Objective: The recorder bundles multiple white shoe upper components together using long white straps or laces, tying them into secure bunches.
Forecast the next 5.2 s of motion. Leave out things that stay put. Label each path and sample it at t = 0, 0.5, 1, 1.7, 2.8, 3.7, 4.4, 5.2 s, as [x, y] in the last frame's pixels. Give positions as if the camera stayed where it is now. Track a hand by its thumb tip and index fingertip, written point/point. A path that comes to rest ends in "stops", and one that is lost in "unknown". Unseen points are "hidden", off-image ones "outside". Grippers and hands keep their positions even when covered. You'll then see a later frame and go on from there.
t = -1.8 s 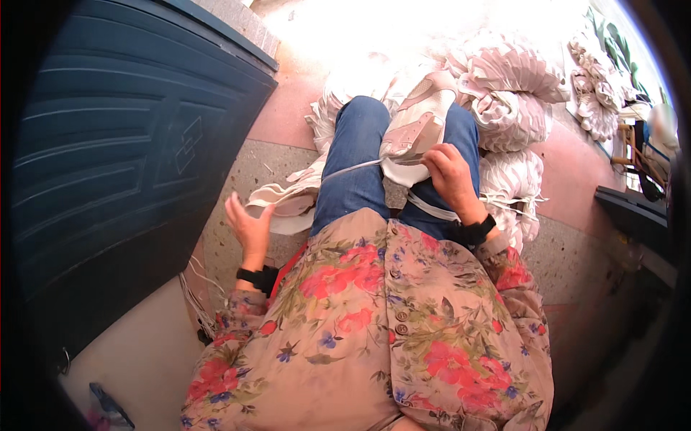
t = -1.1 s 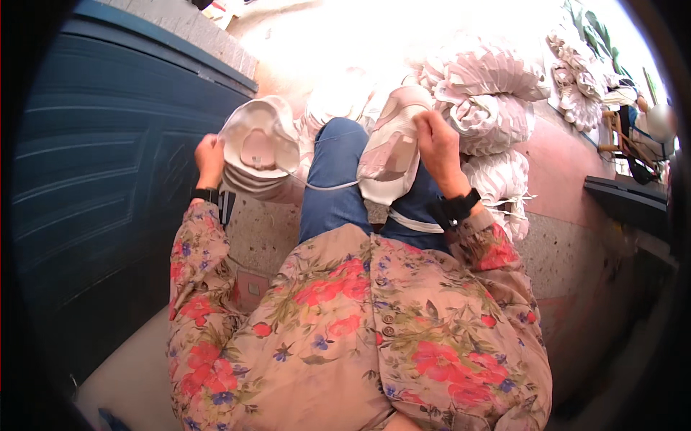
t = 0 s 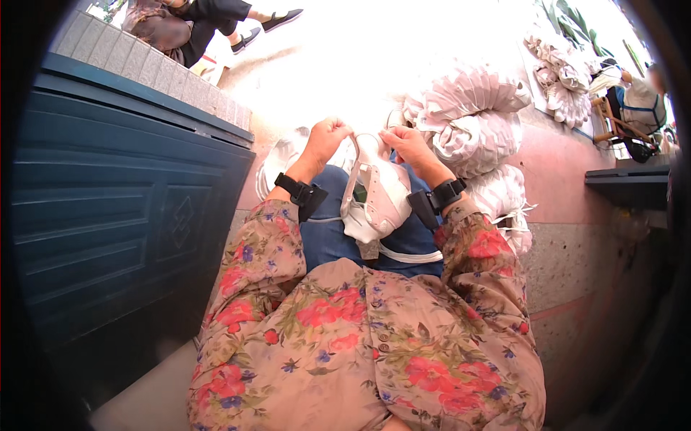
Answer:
white shoe upper: [375, 189] [377, 186] [390, 200] [368, 175] [373, 181] stops
white shoelace: hidden hidden hidden hidden [401, 252] [435, 219] [439, 220] [373, 162]
left hand: [350, 129]/[349, 132] [324, 141]/[320, 133] [364, 213]/[349, 204] [349, 186]/[340, 190] [387, 250]/[387, 246] [406, 223]/[401, 228] [357, 174]/[355, 180] [368, 161]/[360, 153]
right hand: [380, 134]/[382, 146] [410, 129]/[407, 126] [397, 217]/[415, 199] [389, 194]/[396, 182] [418, 255]/[416, 248] [447, 217]/[441, 205] [379, 201]/[375, 203] [384, 163]/[383, 165]

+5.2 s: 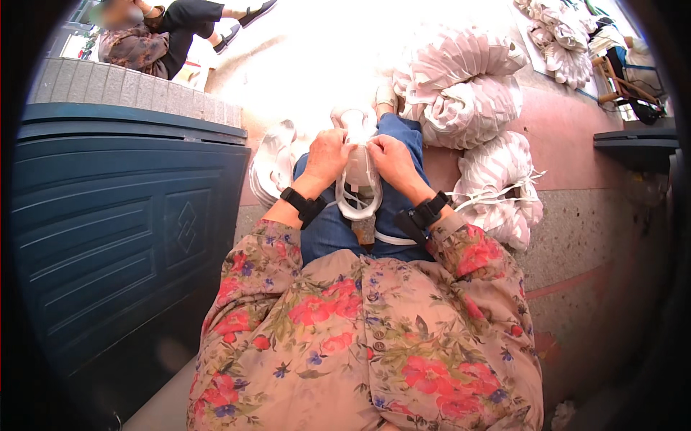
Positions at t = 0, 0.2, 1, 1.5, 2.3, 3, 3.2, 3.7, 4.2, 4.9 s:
white shoelace: [360, 145] [360, 146] [350, 143] [258, 163] [383, 158] [380, 146] [381, 143] [364, 145] stops
left hand: [354, 145]/[345, 137] [355, 146]/[347, 140] [344, 143]/[338, 135] [135, 209]/[140, 210] [117, 219]/[120, 220] [350, 154]/[353, 155] [360, 148]/[362, 148] [355, 153]/[358, 150] [348, 148]/[349, 143] [357, 151]/[351, 150]
right hand: [371, 145]/[371, 147] [370, 142]/[372, 144] [355, 149]/[354, 132] [375, 160]/[382, 147] [622, 206]/[627, 196] [403, 168]/[403, 167] [385, 163]/[382, 160] [373, 145]/[375, 148] [370, 146]/[376, 143] [372, 151]/[372, 147]

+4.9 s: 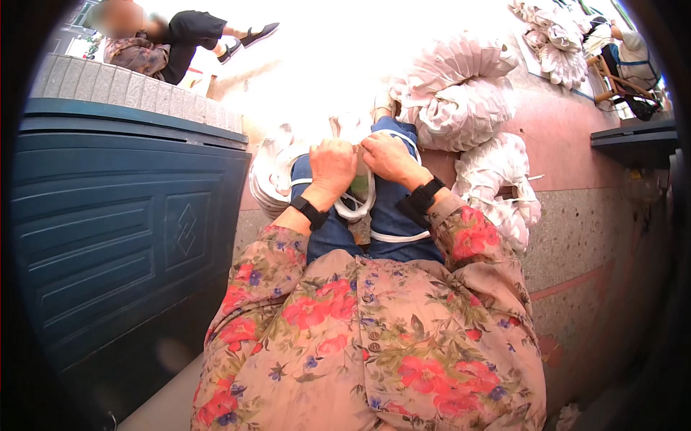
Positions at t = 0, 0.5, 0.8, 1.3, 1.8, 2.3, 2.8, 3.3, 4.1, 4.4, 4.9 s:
white shoe upper: [356, 178] [349, 170] [346, 191] [348, 177] [350, 177] [350, 168] [347, 171] [348, 171] [350, 183] [346, 174] [349, 185]
white shoelace: [358, 144] [348, 166] [375, 143] [400, 161] [431, 180] [346, 146] [341, 145] [343, 145] [337, 148] [350, 164] [358, 161]
left hand: [352, 154]/[346, 153] [342, 206]/[335, 211] [355, 157]/[353, 159] [347, 133]/[333, 137] [343, 128]/[335, 136] [328, 170]/[335, 165] [330, 147]/[329, 147] [336, 145]/[330, 146] [337, 159]/[335, 142] [340, 169]/[336, 149] [355, 171]/[353, 165]
right hand: [366, 154]/[366, 150] [369, 162]/[368, 154] [357, 179]/[350, 170] [526, 190]/[527, 176] [613, 277]/[611, 279] [369, 158]/[373, 167] [345, 164]/[345, 152] [345, 162]/[345, 146] [343, 159]/[347, 155] [371, 196]/[380, 197] [380, 157]/[370, 166]

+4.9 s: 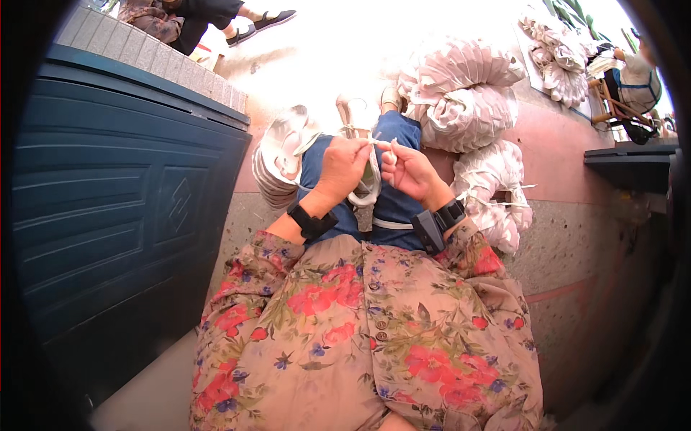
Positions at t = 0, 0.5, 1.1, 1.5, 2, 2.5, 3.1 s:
white shoelace: [374, 141] [360, 135] [365, 140] [375, 131] [438, 132] [381, 143] [377, 135]
left hand: [370, 150]/[368, 144] [364, 147]/[359, 142] [336, 136]/[336, 134] [310, 117]/[317, 117] [373, 126]/[374, 124] [351, 128]/[350, 123] [344, 127]/[344, 118]
right hand: [394, 140]/[385, 147] [364, 141]/[356, 140] [375, 160]/[366, 161] [456, 119]/[448, 113] unknown

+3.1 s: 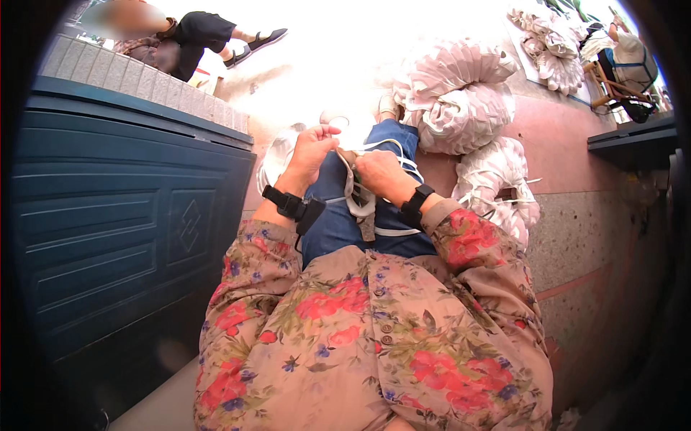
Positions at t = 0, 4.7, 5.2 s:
white shoelace: [373, 145] [412, 121] [423, 118]

